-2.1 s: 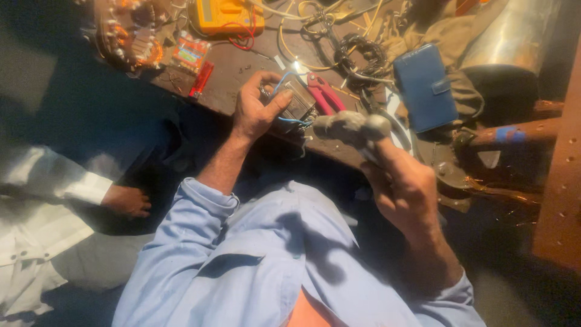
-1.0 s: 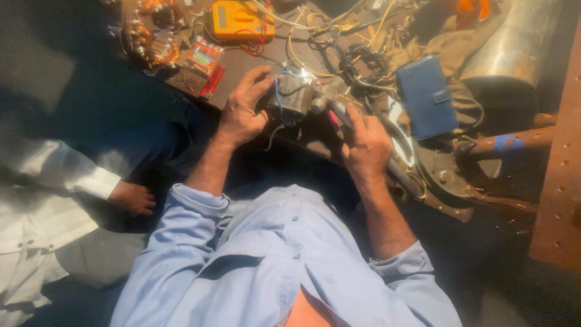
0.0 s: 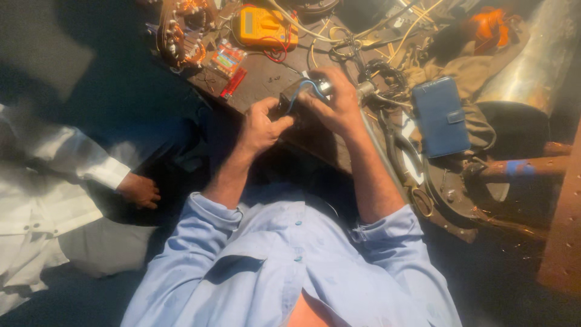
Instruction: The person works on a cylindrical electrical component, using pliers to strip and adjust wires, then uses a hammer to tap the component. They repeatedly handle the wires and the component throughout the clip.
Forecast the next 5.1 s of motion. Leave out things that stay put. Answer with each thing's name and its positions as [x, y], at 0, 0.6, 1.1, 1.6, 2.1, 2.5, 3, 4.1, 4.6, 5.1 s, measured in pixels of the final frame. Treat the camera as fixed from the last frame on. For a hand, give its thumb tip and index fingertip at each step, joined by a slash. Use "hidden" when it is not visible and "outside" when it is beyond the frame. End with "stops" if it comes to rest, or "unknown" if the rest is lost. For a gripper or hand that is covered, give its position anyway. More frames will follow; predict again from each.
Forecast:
cylindrical metal motor stator: [300, 100] [296, 115] [292, 112] [295, 115] [294, 105] [292, 114] [296, 118] [299, 119] [294, 111] [303, 118]
ball-peen hammer with metal handle: [372, 138] [372, 138] [372, 138] [379, 135] [372, 140] [395, 182] [360, 180] [368, 153] [363, 146] [371, 148]
left hand: [293, 117]/[288, 108] [280, 134]/[286, 120] [292, 139]/[286, 83] [297, 136]/[303, 92] [307, 130]/[280, 83] [309, 139]/[280, 87] [313, 139]/[281, 92] [311, 141]/[292, 92] [294, 122]/[288, 84] [314, 137]/[299, 97]
right hand: [300, 96]/[311, 72] [300, 144]/[300, 93] [311, 128]/[312, 114] [367, 143]/[380, 132] [361, 146]/[379, 123] [387, 185]/[396, 158] [358, 191]/[362, 169] [359, 161]/[376, 131] [356, 156]/[363, 133] [306, 148]/[312, 128]

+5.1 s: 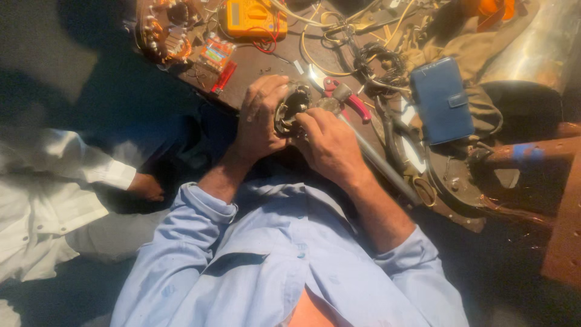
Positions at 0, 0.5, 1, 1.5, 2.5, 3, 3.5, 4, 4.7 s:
cylindrical metal motor stator: [291, 109] [297, 112] [298, 112] [292, 113] [294, 112] [283, 99] [276, 90] [273, 97] [266, 114]
dark-handled pliers: [389, 129] [389, 129] [389, 129] [389, 129] [389, 129] [390, 127] [391, 126] [324, 145] [296, 156]
tangled wire winding with blue and white leads: hidden hidden hidden hidden hidden hidden [287, 105] [277, 110] [274, 131]
left hand: [305, 129]/[284, 88] [305, 124]/[293, 87] [300, 116]/[294, 85] [300, 123]/[283, 87] [287, 115]/[285, 81] [269, 125]/[284, 75] [282, 107]/[271, 68] [270, 88]/[271, 71] [275, 112]/[272, 88]
right hand: [296, 141]/[301, 119] [296, 134]/[307, 127] [306, 134]/[310, 124] [310, 126]/[312, 109] [311, 124]/[306, 95] [343, 120]/[354, 100] [388, 136]/[403, 126] [326, 177]/[325, 168] [296, 186]/[289, 156]

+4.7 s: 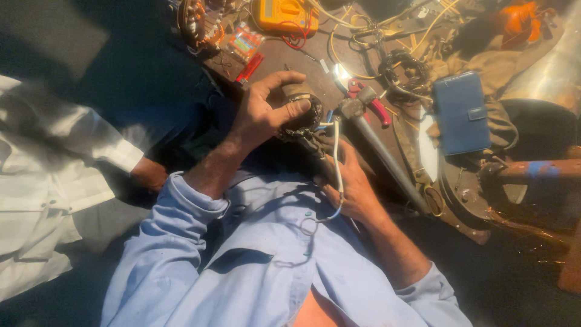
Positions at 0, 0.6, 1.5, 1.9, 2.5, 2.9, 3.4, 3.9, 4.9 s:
cylindrical metal motor stator: [297, 107] [302, 124] [300, 113] [296, 120] [296, 140] [298, 153] [292, 158] [294, 115] [299, 65]
dark-handled pliers: [320, 153] [314, 167] [322, 172] [336, 183] [317, 194] [309, 197] [303, 200] [315, 168] [386, 122]
tangled wire winding with blue and white leads: [301, 125] [303, 137] [301, 131] [291, 148] [288, 164] [280, 176] [269, 181] [292, 142] [304, 86]
left hand: [307, 107]/[306, 83] [300, 126]/[313, 100] [295, 106]/[306, 83] [288, 125]/[308, 104] [299, 150]/[320, 128] [284, 140]/[307, 129] [275, 146]/[298, 138] [305, 113]/[316, 95] [318, 62]/[315, 43]
right hand: [316, 182]/[313, 152] [309, 193]/[310, 172] [324, 200]/[310, 171] [333, 208]/[315, 178] [323, 216]/[314, 204] [308, 213]/[310, 199] [304, 208]/[316, 201] [317, 181]/[318, 168] [379, 115]/[379, 111]

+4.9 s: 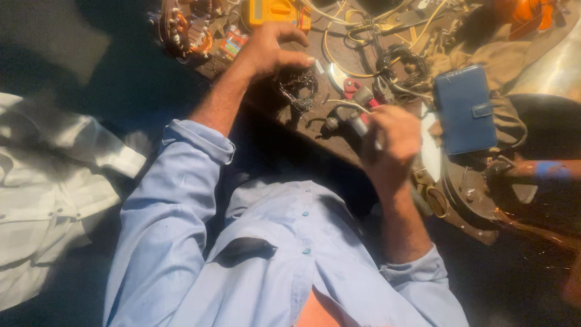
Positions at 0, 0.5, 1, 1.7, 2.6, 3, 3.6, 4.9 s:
cylindrical metal motor stator: [290, 68] [290, 63] [296, 66] [298, 67] [303, 78] [307, 76] [304, 77] [313, 86]
dark-handled pliers: [384, 123] [394, 114] stops
tangled wire winding with blue and white leads: [297, 89] [302, 78] [302, 84] [308, 88] [321, 98] [322, 93] [328, 98] [341, 151]
left hand: [310, 65]/[307, 44] [311, 53]/[307, 38] [322, 60]/[308, 40] [322, 63]/[313, 47] [323, 70]/[312, 49] [315, 59]/[311, 51] [305, 62]/[305, 52] [326, 77]/[322, 62]
right hand: [373, 119]/[373, 115] [300, 109]/[297, 87] [295, 92]/[305, 91] [300, 108]/[305, 94] [318, 120]/[323, 111] [318, 107]/[327, 101] [338, 101]/[341, 99] [343, 174]/[347, 169]

